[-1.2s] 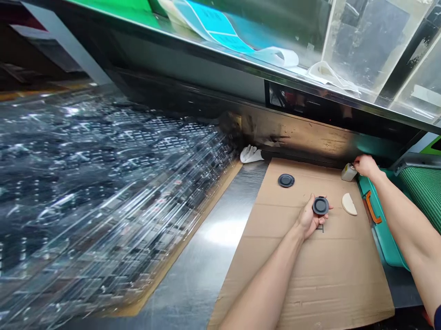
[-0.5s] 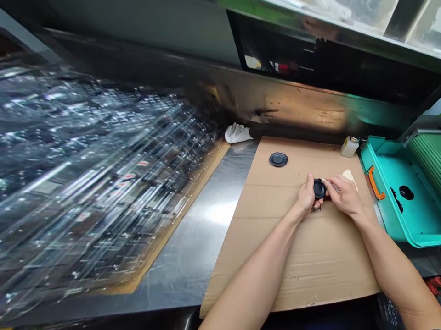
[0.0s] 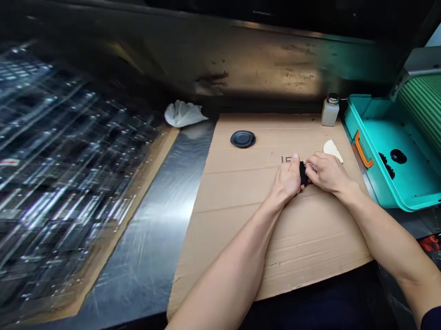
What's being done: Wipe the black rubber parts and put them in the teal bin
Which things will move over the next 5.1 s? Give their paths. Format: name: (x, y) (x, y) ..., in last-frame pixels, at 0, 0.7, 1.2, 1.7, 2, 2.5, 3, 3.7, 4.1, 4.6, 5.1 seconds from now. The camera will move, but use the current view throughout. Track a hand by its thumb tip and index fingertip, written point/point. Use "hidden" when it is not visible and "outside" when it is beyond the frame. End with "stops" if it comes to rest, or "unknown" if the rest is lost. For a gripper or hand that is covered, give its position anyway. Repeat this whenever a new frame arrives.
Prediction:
black round rubber part: (303, 173) (306, 176) (306, 175) (293, 164) (299, 173) (300, 171) (289, 158) (297, 153) (295, 155) (298, 157) (294, 160)
cream half-round sponge: (332, 149) (332, 149) (332, 149) (332, 149) (332, 149) (332, 149) (333, 150) (293, 162) (310, 159) (303, 171) (298, 158)
small white cloth: (306, 164) (313, 166) (315, 167) (311, 161) (305, 164) (335, 167) (360, 169) stops
left hand: (301, 150)/(308, 177) (304, 152)/(312, 178) (301, 151)/(311, 174) (281, 147)/(301, 158) (291, 145)/(306, 166) (290, 146)/(303, 167) (272, 145)/(297, 151) (286, 151)/(301, 147) (284, 148)/(297, 144) (290, 151)/(302, 149) (290, 153)/(302, 149)
right hand: (308, 163)/(308, 168) (311, 164)/(310, 172) (312, 165)/(313, 172) (304, 156)/(306, 156) (301, 158)/(301, 162) (302, 157)/(302, 165) (323, 151)/(328, 152) (296, 166)/(293, 155) (306, 165)/(309, 146) (302, 163)/(298, 161) (304, 155)/(307, 152)

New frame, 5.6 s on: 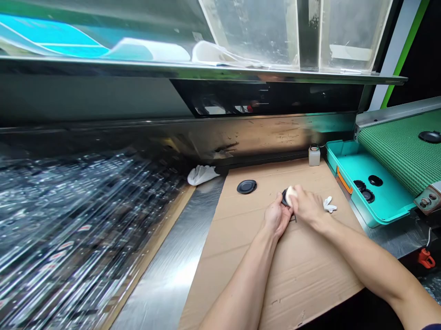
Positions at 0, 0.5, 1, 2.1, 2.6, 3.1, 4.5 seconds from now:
black round rubber part: (286, 197) (291, 189) (295, 191) (244, 188) (247, 187) stops
black round rubber part: (430, 137) (430, 137) (430, 137) (430, 137) (430, 137) (377, 140) (284, 198)
cream half-round sponge: (291, 194) (314, 186) hidden (307, 193) (310, 196) hidden (294, 202)
left hand: (281, 194)/(290, 190) (287, 191)/(292, 185) (300, 201)/(282, 183) (244, 179)/(242, 184) (357, 138)/(350, 132) (379, 139)/(369, 136) (278, 191)/(289, 186)
right hand: (295, 194)/(296, 190) (316, 184)/(318, 180) (307, 192)/(306, 189) (298, 198)/(299, 197) (294, 207)/(295, 201) (299, 199)/(298, 196) (290, 212)/(290, 194)

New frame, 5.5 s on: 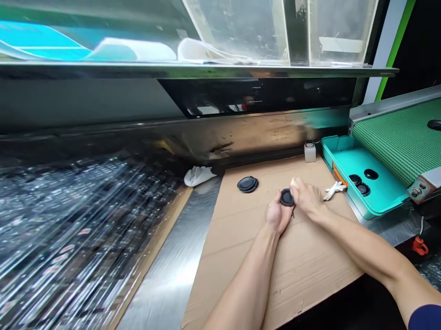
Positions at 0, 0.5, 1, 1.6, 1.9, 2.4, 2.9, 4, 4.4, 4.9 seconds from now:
black round rubber part: (287, 197) (283, 197) (264, 193) (287, 197) (288, 200) (292, 203) (293, 205) (281, 196) (287, 198) (285, 198)
cream half-round sponge: (294, 184) (285, 190) (296, 213) stops
small white cloth: (335, 190) (335, 190) (330, 193) (323, 198) (296, 188) (290, 194) hidden (302, 193) (294, 191) (289, 192)
left hand: (279, 189)/(291, 184) (279, 189)/(290, 182) (252, 186)/(262, 181) (282, 187)/(293, 188) (281, 190)/(297, 193) (287, 190)/(296, 199) (289, 193)/(297, 207) (277, 192)/(289, 191) (280, 189)/(290, 191) (274, 183)/(287, 196)
right hand: (289, 190)/(291, 185) (286, 191)/(286, 184) (317, 186)/(317, 185) (327, 196)/(326, 197) (298, 188)/(299, 193) (293, 195)/(296, 200) (294, 197)/(299, 201) (296, 185)/(294, 189) (287, 191)/(288, 191) (285, 193)/(286, 197)

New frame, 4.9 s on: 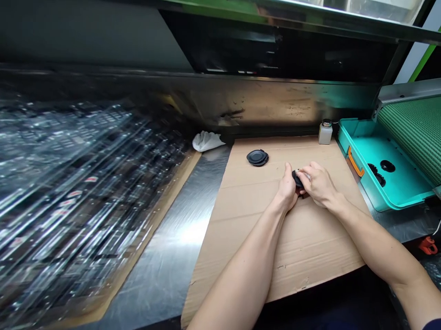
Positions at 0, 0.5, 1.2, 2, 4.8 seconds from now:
black round rubber part: (297, 180) (302, 180) (298, 178) (297, 172) (255, 215)
cream half-round sponge: (320, 196) (320, 196) (320, 196) (300, 166) (335, 161)
small white cloth: (303, 174) (306, 176) (302, 177) (346, 183) (346, 183)
left hand: (288, 162)/(300, 177) (288, 163)/(303, 174) (286, 166)/(301, 174) (288, 166)/(301, 162) unknown
right hand: (299, 175)/(298, 178) (303, 178)/(302, 182) (303, 179)/(303, 182) (301, 177)/(300, 171) (317, 171)/(314, 165)

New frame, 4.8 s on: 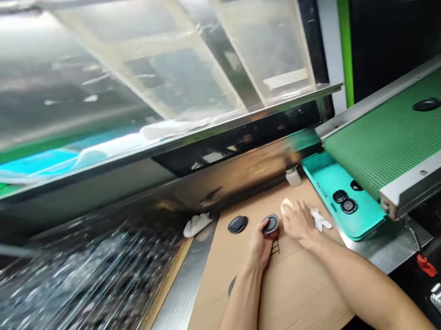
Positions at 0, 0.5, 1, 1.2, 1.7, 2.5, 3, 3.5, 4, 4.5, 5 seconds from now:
black round rubber part: hidden (266, 229) (265, 224) (267, 225) (261, 224) (266, 221) (270, 223) (271, 223) (267, 227) (273, 226) (276, 225)
cream half-round sponge: (287, 206) (254, 230) (256, 230) (250, 237) (263, 237) (265, 244) stops
small white cloth: (320, 219) (320, 219) (320, 219) (320, 219) (297, 223) (253, 230) (257, 236) (259, 235) (249, 231) (250, 225) (256, 225)
right hand: (284, 217)/(283, 211) (268, 230)/(266, 223) (272, 231)/(273, 215) (268, 229)/(268, 223) (283, 214)/(286, 211) (266, 229)/(263, 224) (269, 232)/(269, 231) (275, 227)/(276, 228) (269, 228)/(270, 231) (271, 218)/(273, 222) (279, 216)/(279, 218)

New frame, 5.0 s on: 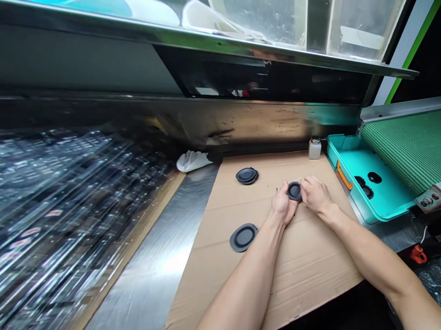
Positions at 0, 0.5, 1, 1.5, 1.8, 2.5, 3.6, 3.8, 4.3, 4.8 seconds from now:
black round rubber part: (294, 191) (292, 189) (289, 188) (287, 187) (289, 185) (283, 186) (289, 188) (285, 186) stops
cream half-round sponge: (323, 199) (323, 199) (323, 199) (323, 199) (323, 199) (313, 195) (304, 177) (308, 176) (301, 186) (309, 192)
small white cloth: (300, 182) (292, 191) (292, 201) (293, 213) (303, 206) (332, 185) (332, 185) (332, 185) (332, 185) (322, 177)
left hand: (287, 180)/(297, 179) (285, 179)/(295, 179) (284, 181)/(295, 179) (284, 181)/(295, 179) (286, 181)/(298, 178) (273, 180)/(281, 175) (279, 181)/(290, 176) (273, 180)/(286, 176) (279, 179)/(291, 175) (272, 180)/(292, 183)
right hand: (302, 183)/(299, 185) (299, 190)/(296, 191) (293, 189)/(290, 189) (290, 195)/(287, 196) (292, 193)/(289, 195) (313, 194)/(316, 187) (301, 184)/(301, 177) (305, 181)/(308, 170) (296, 194)/(297, 177) (324, 178)/(323, 178)

